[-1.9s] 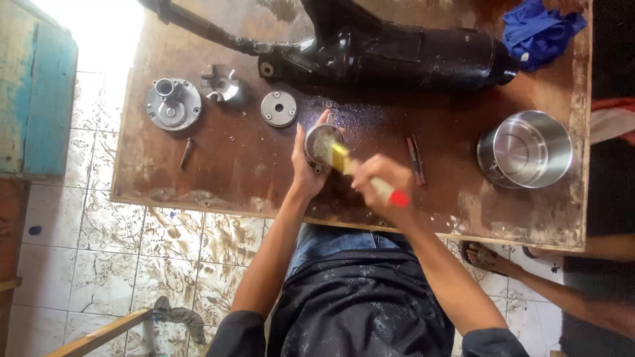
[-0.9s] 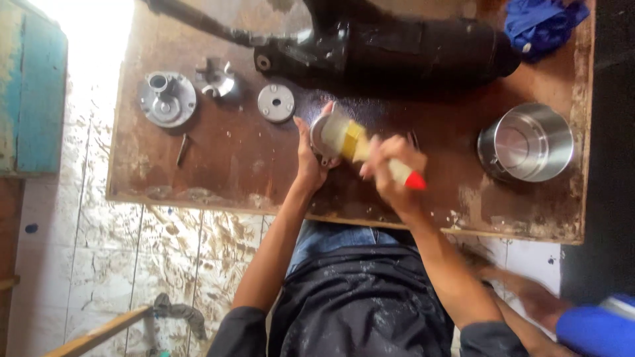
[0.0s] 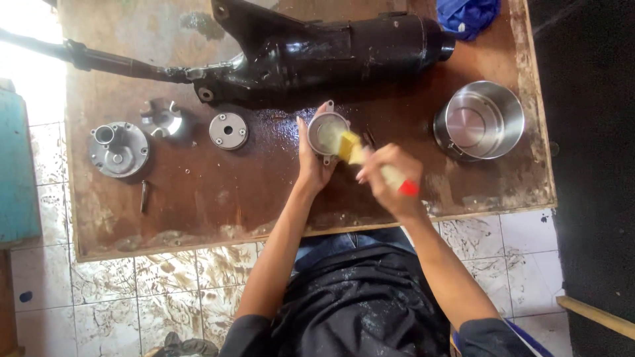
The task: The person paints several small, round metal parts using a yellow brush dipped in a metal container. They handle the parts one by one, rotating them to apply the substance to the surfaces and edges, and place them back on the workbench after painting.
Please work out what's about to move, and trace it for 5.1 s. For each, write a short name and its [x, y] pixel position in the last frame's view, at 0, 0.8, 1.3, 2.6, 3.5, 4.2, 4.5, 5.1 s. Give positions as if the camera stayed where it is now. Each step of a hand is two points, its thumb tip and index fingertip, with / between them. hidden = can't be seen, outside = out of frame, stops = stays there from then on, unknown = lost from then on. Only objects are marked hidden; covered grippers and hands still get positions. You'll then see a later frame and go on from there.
yellow paintbrush with red-tipped handle: [367, 159] [526, 137] [504, 137] [383, 139] [364, 170] [373, 151] [361, 167] [377, 156]
left hand: [297, 118]/[327, 102] [303, 113]/[346, 116] [312, 114]/[340, 105] [311, 116]/[334, 105] [302, 117]/[336, 109] [299, 117]/[336, 112] [306, 121]/[323, 101] [323, 126]/[339, 114]
right hand: [364, 159]/[366, 166] [538, 118]/[536, 138] [527, 129]/[517, 143] [377, 142]/[378, 155] [374, 160]/[376, 170] [382, 143]/[384, 154] [371, 154]/[376, 165] [376, 157]/[374, 167]

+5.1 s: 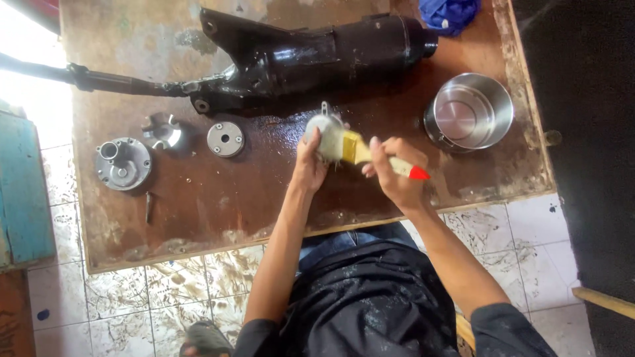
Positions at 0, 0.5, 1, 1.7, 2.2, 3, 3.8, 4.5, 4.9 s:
yellow paintbrush with red-tipped handle: [369, 155] [361, 160] [394, 149] [198, 174] [193, 173] [161, 171] [471, 125] [433, 139] [373, 166]
small round metal cap with two mounting ears: [324, 135] [330, 136] [308, 142] [188, 192] [188, 199] stops
large round metal cover with pipe spout: [124, 164] [124, 164] [124, 164] [124, 164] [132, 158] [143, 167] [290, 164] [333, 150] [332, 150]
left hand: [316, 129]/[332, 117] [303, 124]/[326, 104] [298, 137]/[299, 133] [182, 181]/[180, 182] [131, 145]/[103, 138] [140, 140]/[88, 158] [288, 145]/[308, 136] [301, 133]/[332, 117] [301, 137]/[329, 120]
right hand: [367, 156]/[367, 165] [354, 159]/[355, 168] [406, 118]/[394, 134] [189, 180]/[203, 169] [179, 180]/[199, 173] [150, 179]/[168, 174] [495, 104]/[475, 121] [442, 135]/[445, 143] [375, 158]/[374, 167]

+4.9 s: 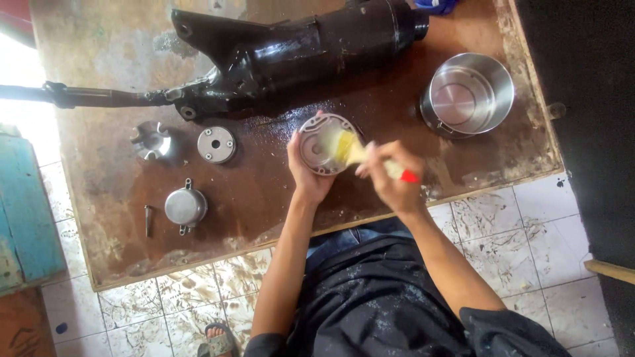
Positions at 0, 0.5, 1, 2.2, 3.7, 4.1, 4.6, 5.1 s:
yellow paintbrush with red-tipped handle: [369, 158] [370, 168] [368, 174] [362, 152] [355, 176] [376, 162] [352, 182] [349, 166]
right hand: [370, 150]/[370, 159] [372, 163]/[374, 170] [371, 172]/[371, 180] [367, 146]/[367, 156] [357, 172]/[359, 180] [378, 161]/[378, 167] [355, 186]/[356, 195] [348, 172]/[349, 174]

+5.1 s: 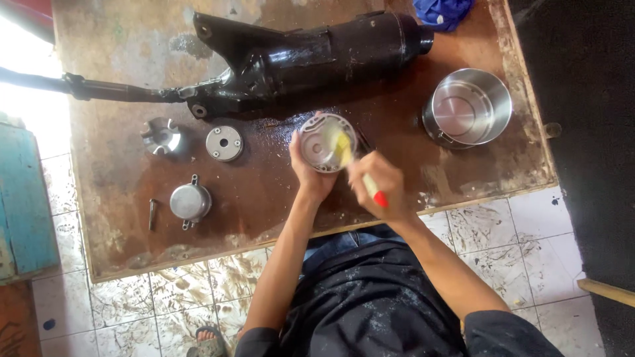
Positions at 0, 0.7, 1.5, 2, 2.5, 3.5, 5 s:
yellow paintbrush with red-tipped handle: [354, 167] [363, 164] [367, 159] [366, 148] [412, 148] [385, 146] [376, 148]
large round metal cover with pipe spout: [327, 143] [330, 147] [341, 144] [337, 144] [333, 145] [336, 144] [332, 148]
left hand: [291, 134]/[322, 120] [295, 136]/[324, 117] [307, 132]/[336, 119] [303, 134]/[332, 120] [300, 133]/[327, 118] [305, 131]/[331, 116] [298, 136]/[326, 123]
right hand: [353, 172]/[354, 174] [365, 161]/[367, 170] [368, 159]/[372, 167] [370, 147]/[374, 157] [421, 140]/[424, 152] [407, 133]/[409, 144] [381, 150]/[381, 161]

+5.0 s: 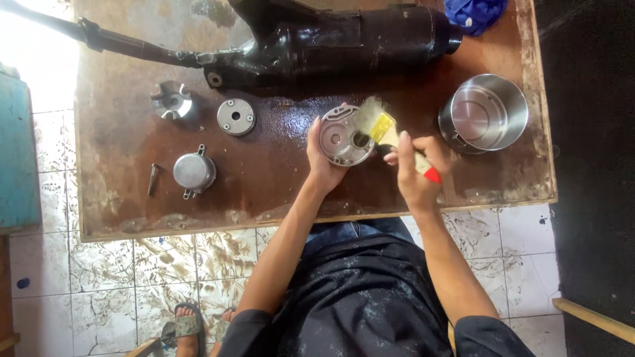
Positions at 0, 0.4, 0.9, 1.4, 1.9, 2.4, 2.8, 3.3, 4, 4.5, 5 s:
yellow paintbrush with red-tipped handle: [395, 140] [368, 168] [387, 149] [402, 153] [403, 151] [374, 167] [381, 149] [400, 152] [383, 173] [383, 168] [393, 151]
right hand: [400, 142]/[398, 154] [379, 156]/[381, 166] [401, 141]/[399, 151] [412, 151]/[410, 162] [403, 155]/[399, 163] [370, 174]/[369, 180] [390, 149]/[387, 159] [396, 157]/[395, 165] [385, 173]/[385, 178] [393, 164]/[393, 171] [395, 154]/[395, 160]

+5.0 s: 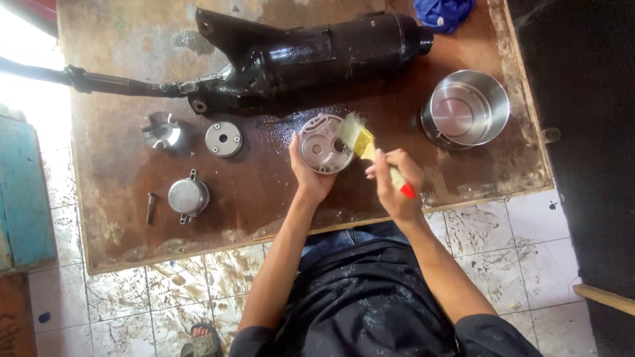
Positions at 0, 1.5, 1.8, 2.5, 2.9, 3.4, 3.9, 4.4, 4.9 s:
yellow paintbrush with red-tipped handle: [375, 156] [360, 151] [355, 151] [345, 171] [374, 161] [367, 179] [354, 182] [366, 162] [365, 158]
right hand: [378, 159]/[379, 165] [367, 149]/[370, 158] [364, 148]/[363, 156] [346, 171]/[350, 180] [369, 165]/[370, 172] [362, 180]/[364, 189] [365, 177]/[369, 184] [371, 159]/[372, 169] [368, 159]/[372, 171]

